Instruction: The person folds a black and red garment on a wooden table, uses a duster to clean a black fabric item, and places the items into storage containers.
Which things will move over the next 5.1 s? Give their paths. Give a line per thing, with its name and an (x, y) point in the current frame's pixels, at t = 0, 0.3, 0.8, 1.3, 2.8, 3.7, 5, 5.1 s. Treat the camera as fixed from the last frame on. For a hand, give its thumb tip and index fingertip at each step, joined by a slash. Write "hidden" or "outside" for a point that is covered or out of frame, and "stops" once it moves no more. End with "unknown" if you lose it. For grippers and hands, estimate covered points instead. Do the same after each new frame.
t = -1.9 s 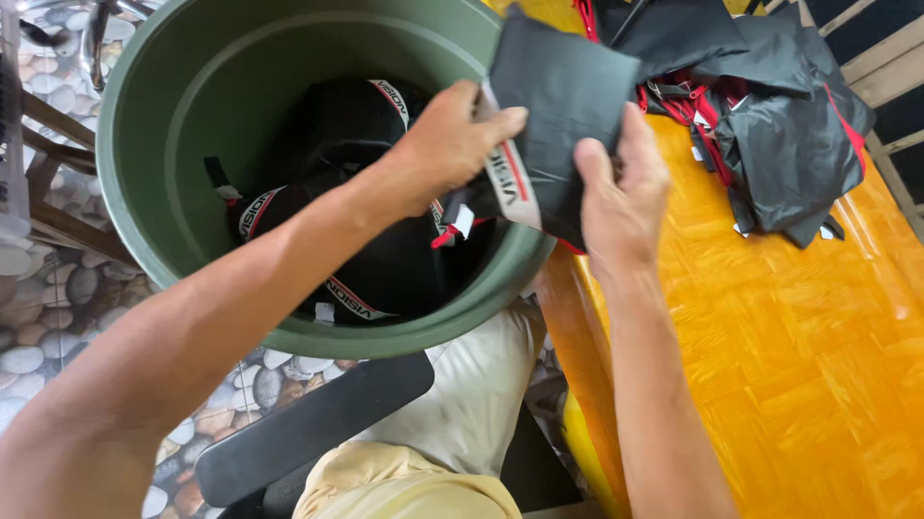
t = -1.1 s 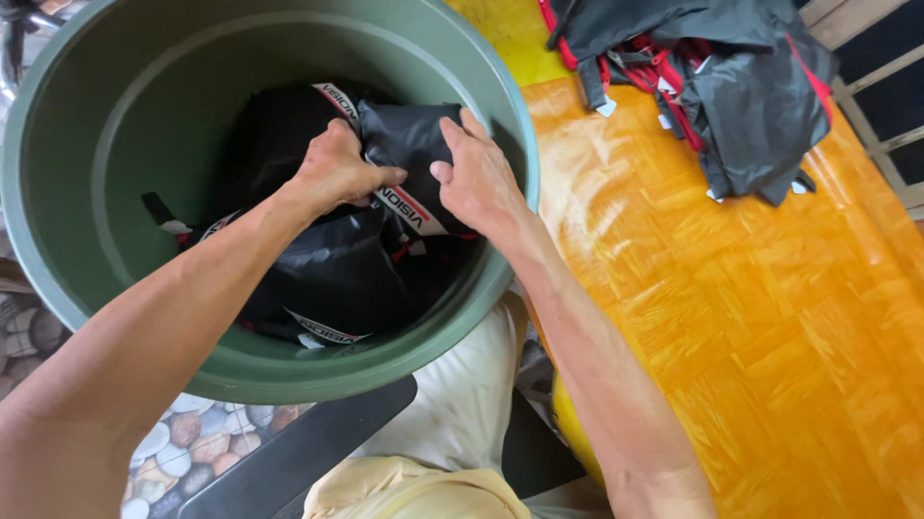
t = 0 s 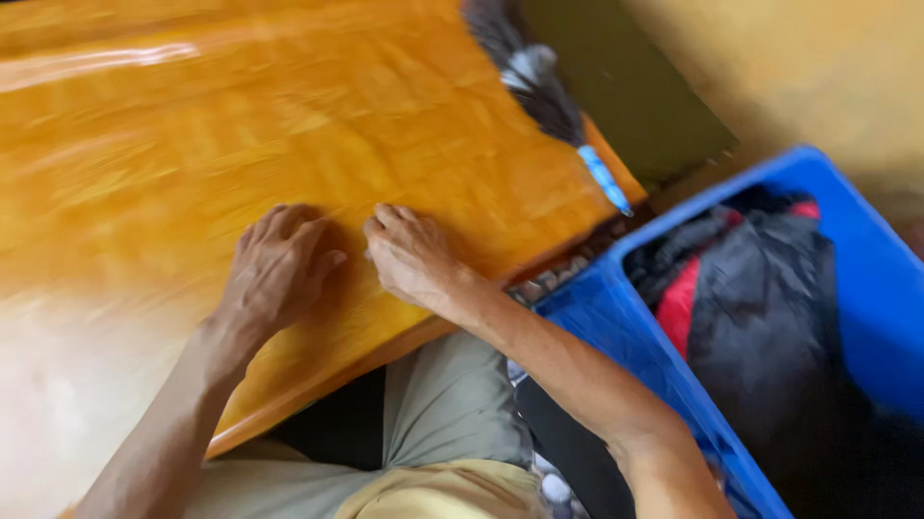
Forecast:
large black garment with red panel: (751, 324) (751, 324) (772, 307) (779, 311) (790, 324) (795, 320) (194, 205) (210, 210)
left hand: (341, 263)/(331, 233) (416, 252)/(394, 218) (447, 259)/(430, 227) (703, 302)/(684, 289) (790, 276)/(771, 270) (755, 311)/(752, 300) outside/(20, 349) outside/(42, 386)
right hand: (384, 270)/(378, 248) (591, 237)/(599, 235) (641, 312)/(686, 343) (793, 335)/(795, 310) (819, 322)/(820, 305) (691, 345)/(721, 350) (447, 79)/(455, 101) (403, 84)/(424, 102)

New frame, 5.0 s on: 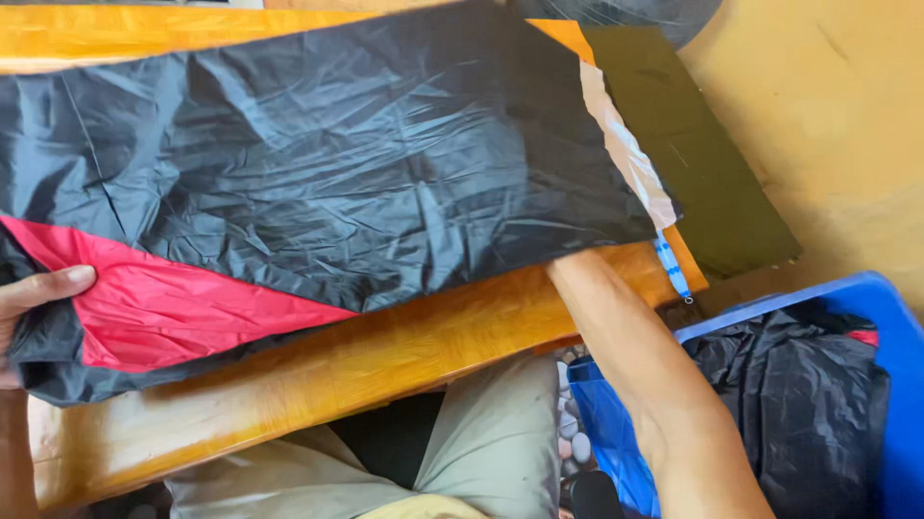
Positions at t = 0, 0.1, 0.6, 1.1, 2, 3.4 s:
large black garment with red panel: (318, 202) (328, 209) (355, 204) (347, 200) (331, 199) (344, 197)
feather duster with blue handle: (667, 259) (667, 259) (484, 228) (215, 182) (366, 236) (115, 244)
left hand: (97, 288)/(139, 290) (99, 308)/(140, 326) (129, 281)/(100, 260) (122, 263)/(93, 247) (105, 285)/(110, 309) (248, 318)/(192, 266)
right hand: (557, 142)/(558, 163) (520, 139)/(534, 158) (673, 244)/(679, 240) (377, 297)/(344, 246) (479, 343)/(452, 293) (329, 298)/(276, 270)

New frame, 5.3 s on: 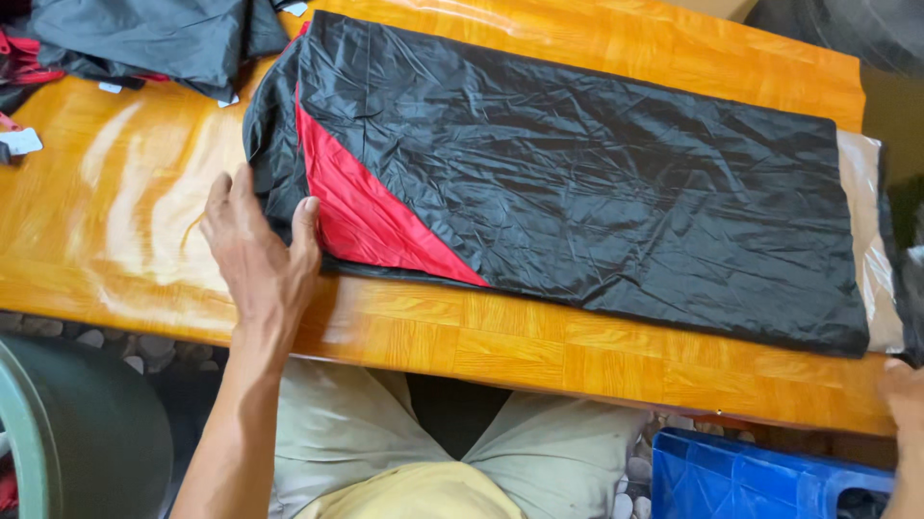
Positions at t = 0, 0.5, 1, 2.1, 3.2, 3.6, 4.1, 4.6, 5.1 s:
large black garment with red panel: (556, 187) (538, 189) (549, 175) (552, 189) (528, 205) (533, 192) (538, 189) (541, 192) (527, 192)
feather duster with blue handle: (912, 288) outside stops
left hand: (311, 210)/(249, 177) (304, 239)/(253, 200) (342, 238)/(209, 164) (516, 97)/(515, 94) (487, 26)/(490, 17) (499, 15)/(509, 4) (496, 27)/(490, 21) (497, 27)/(489, 6) (585, 136)/(589, 79)
right hand: (885, 360)/(883, 377) (668, 313)/(643, 290) (718, 217)/(687, 201) (574, 282)/(564, 278) (630, 365)/(617, 327) (799, 99)/(805, 61) (799, 65)/(782, 62) (647, 114)/(666, 83) (681, 112)/(711, 80)

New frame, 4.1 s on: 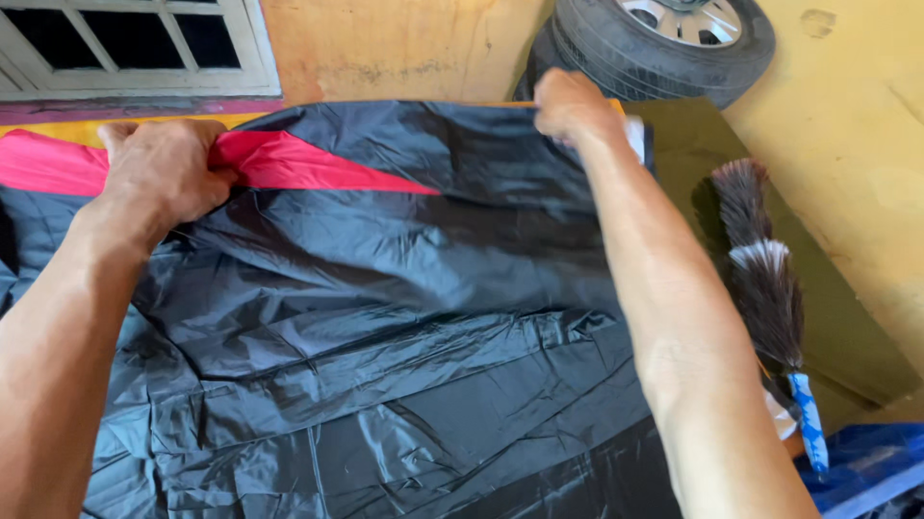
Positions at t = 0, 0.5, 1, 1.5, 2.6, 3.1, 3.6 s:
large black garment with red panel: (375, 310) (388, 299) (362, 323) stops
feather duster with blue handle: (765, 288) (765, 288) (765, 288) (758, 273) (427, 173) (457, 345) (578, 446)
left hand: (225, 184)/(216, 179) (232, 179)/(216, 157) (361, 294)/(345, 221) (360, 312)/(328, 229) (261, 262)/(199, 178) (262, 266)/(200, 176) (256, 260)/(215, 179)
right hand: (553, 128)/(540, 126) (433, 224)/(441, 182) (462, 217)/(477, 174) (779, 373)/(785, 356) (501, 291)/(489, 251) outside/(550, 435) outside

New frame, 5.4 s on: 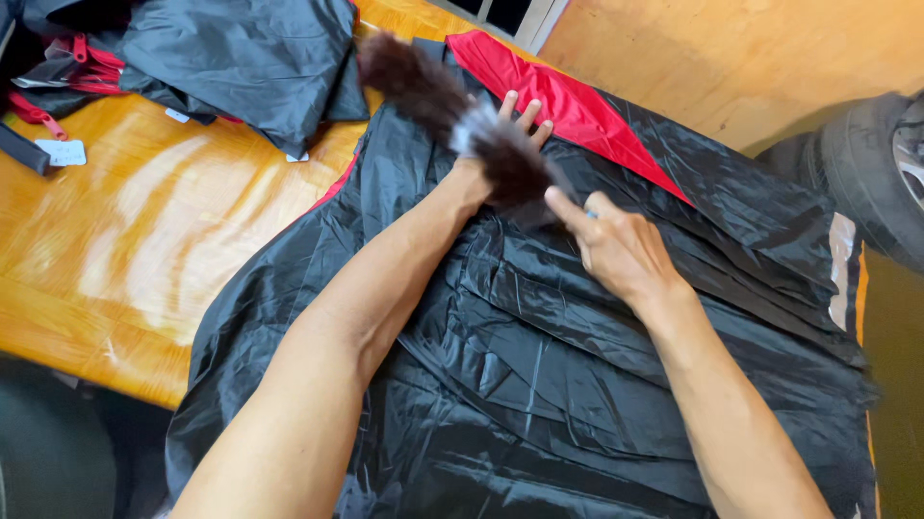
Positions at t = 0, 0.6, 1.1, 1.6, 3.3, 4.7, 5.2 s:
feather duster with blue handle: (476, 137) (715, 228) (806, 279) (517, 315) (620, 492) outside outside
left hand: (553, 192)/(552, 134) (569, 211)/(554, 128) (579, 167)/(553, 129) (566, 140)/(536, 145) (267, 322)/(303, 321) (480, 417)/(494, 382) (479, 420)/(492, 383)
right hand: (582, 237)/(555, 204) (717, 341)/(720, 303) (788, 405)/(817, 370) (580, 475)/(583, 423) outside outside outside

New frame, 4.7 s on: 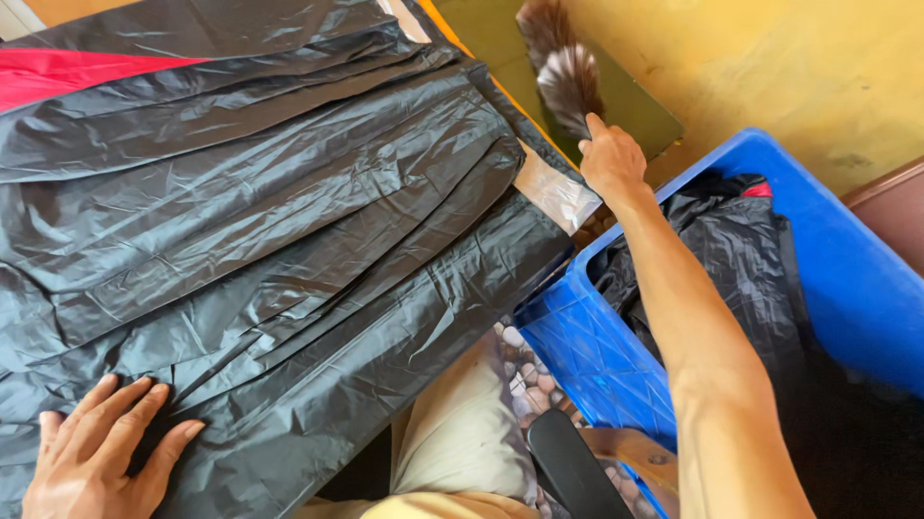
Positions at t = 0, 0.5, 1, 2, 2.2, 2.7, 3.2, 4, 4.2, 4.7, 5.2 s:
large black garment with red panel: (245, 238) (245, 238) (262, 261) (240, 278) (243, 276) (236, 288) (253, 278) (160, 246) (162, 242) (148, 250) (167, 348)
left hand: (192, 431)/(163, 401) (192, 435)/(162, 403) (190, 441)/(161, 402) (135, 323)/(100, 298) (79, 310)/(49, 295) (80, 332)/(21, 299) outside (234, 322)/(205, 278) (231, 320)/(201, 278) (231, 321)/(200, 279) (236, 320)/(216, 303)
right hand: (587, 151)/(590, 139) (491, 322)/(512, 344) (513, 298)/(508, 288) (361, 187)/(360, 160) (394, 176)/(396, 146) (422, 183)/(435, 142) (426, 175)/(441, 138) (20, 22)/outside (54, 54)/(60, 38) (100, 57)/(98, 39) (180, 257)/(202, 272)

